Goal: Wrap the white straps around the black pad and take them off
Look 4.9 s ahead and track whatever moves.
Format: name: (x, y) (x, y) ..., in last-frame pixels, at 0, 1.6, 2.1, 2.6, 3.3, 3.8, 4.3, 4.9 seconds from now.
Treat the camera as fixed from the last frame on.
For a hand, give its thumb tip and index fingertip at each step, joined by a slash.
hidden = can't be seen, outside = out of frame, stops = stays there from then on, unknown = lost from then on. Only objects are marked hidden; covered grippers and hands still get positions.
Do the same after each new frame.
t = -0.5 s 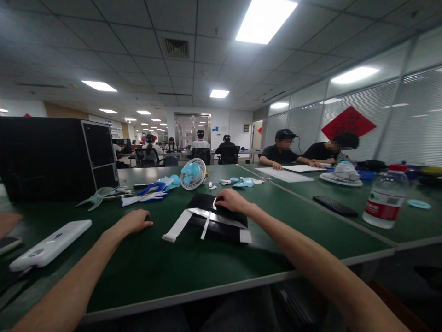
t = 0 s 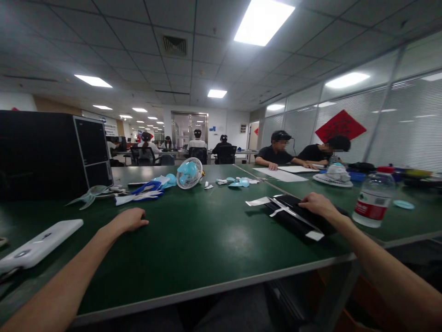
black pad: (298, 216) (318, 224) (318, 224) (311, 215) (305, 207) (222, 226) (195, 225) (197, 225)
white strap assembly: (285, 210) (288, 200) (272, 201) (261, 201) (261, 201) (261, 201) (261, 201) (258, 197)
left hand: (147, 222)/(143, 219) (147, 222)/(144, 220) (147, 222)/(144, 220) (148, 222)/(144, 221) (149, 222)/(144, 221) (156, 216)/(153, 213) (178, 224)/(177, 210) (181, 220)/(177, 209)
right hand: (300, 204)/(302, 206) (317, 205)/(316, 201) unknown

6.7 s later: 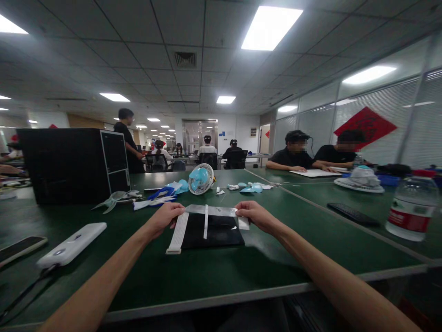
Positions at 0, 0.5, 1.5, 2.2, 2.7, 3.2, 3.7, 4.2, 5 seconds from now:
white strap assembly: (207, 212) (207, 231) stops
left hand: (188, 209)/(187, 215) (185, 235)/(183, 239) (188, 238)/(205, 235) (193, 235)/(207, 236) (196, 235)/(206, 235) (197, 234)/(207, 235) (193, 235)/(196, 238) (189, 236)/(193, 236) (169, 216)/(170, 217)
right hand: (236, 214)/(235, 213) (233, 227)/(233, 228) (230, 231)/(229, 232) (212, 242)/(204, 239) (212, 260)/(202, 249) (207, 246)/(202, 241) (228, 240)/(219, 238) (239, 235)/(233, 236) (208, 220)/(206, 216)

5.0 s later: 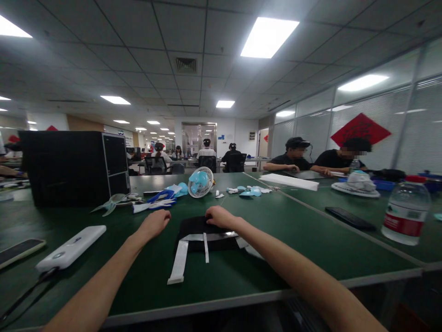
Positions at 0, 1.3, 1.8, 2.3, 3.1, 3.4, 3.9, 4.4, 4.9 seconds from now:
black pad: (208, 234) (338, 239) (340, 239) (340, 239) (340, 239) (340, 239) (329, 235) (250, 228) (206, 240)
white strap assembly: (205, 237) (322, 231) (326, 233) (327, 229) (280, 212) stops
left hand: (169, 220)/(170, 221) (173, 222)/(173, 222) (174, 222)/(174, 222) (175, 223)/(174, 223) (175, 224)/(174, 224) (176, 224)/(176, 225) (176, 224)/(176, 225) (177, 223)/(176, 223) (191, 229)/(189, 221)
right hand: (208, 223)/(206, 219) (336, 226)/(339, 228) (352, 248)/(364, 253) (352, 235)/(349, 235) (276, 217)/(276, 215) (322, 219)/(323, 218) (336, 220)/(342, 225) (249, 210)/(248, 208) (206, 225)/(205, 222)

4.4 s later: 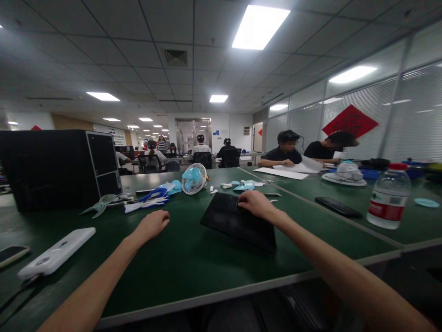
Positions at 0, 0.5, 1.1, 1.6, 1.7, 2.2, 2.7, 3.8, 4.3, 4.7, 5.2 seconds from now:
black pad: (239, 221) (196, 236) (195, 238) (195, 239) (196, 237) stops
white strap assembly: (271, 197) (271, 197) (271, 197) (271, 197) (271, 197) (262, 202) (264, 196) (174, 212) (182, 239) stops
left hand: (169, 220)/(169, 221) (183, 226)/(182, 218) (183, 228)/(181, 219) (183, 233)/(181, 219) (183, 233)/(181, 220) (183, 232)/(179, 219) (183, 232)/(180, 219) (179, 216)/(173, 225) (178, 242)/(167, 248) (175, 243)/(169, 246) (176, 245)/(197, 241)
right hand: (241, 204)/(240, 202) (199, 221)/(198, 218) (197, 223)/(197, 220) (199, 220)/(198, 214) (214, 209)/(215, 205) (266, 211)/(267, 209) (272, 203)/(271, 204) (225, 211)/(226, 211) (223, 233)/(223, 234) (223, 235)/(223, 232) (210, 240)/(202, 241)

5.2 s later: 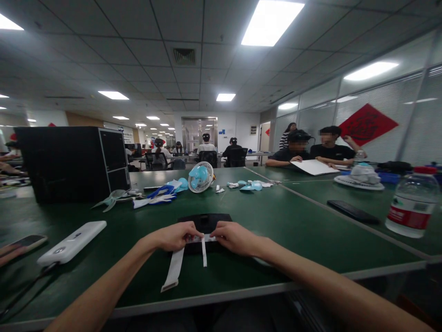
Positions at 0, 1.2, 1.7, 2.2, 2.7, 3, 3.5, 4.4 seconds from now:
black pad: (205, 231) (205, 231) (205, 231) (205, 231) (205, 231) (205, 231) (205, 234) (324, 222)
white strap assembly: (203, 239) (202, 240) (202, 240) (202, 238) (203, 238) (203, 238) (204, 238) (305, 215)
left hand: (185, 242)/(205, 239) (186, 242)/(205, 238) (185, 243)/(202, 239) (181, 242)/(198, 239) (181, 242)/(190, 239) (184, 242)/(184, 239) (167, 223)/(166, 222) (172, 227)/(171, 225)
right hand: (218, 239)/(210, 240) (207, 256)/(199, 245) (205, 252)/(199, 241) (221, 246)/(213, 239) (228, 235)/(222, 236) (218, 222)/(213, 221) (205, 221)/(203, 217) (325, 210)/(327, 212)

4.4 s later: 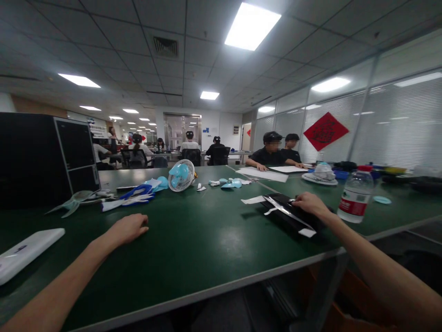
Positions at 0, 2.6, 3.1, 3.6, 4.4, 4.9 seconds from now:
black pad: (291, 214) (301, 219) (301, 219) (293, 217) (296, 218) (296, 218)
white strap assembly: (278, 208) (274, 186) (260, 195) (249, 202) stops
right hand: (293, 203)/(295, 205) (301, 197)/(300, 196) unknown

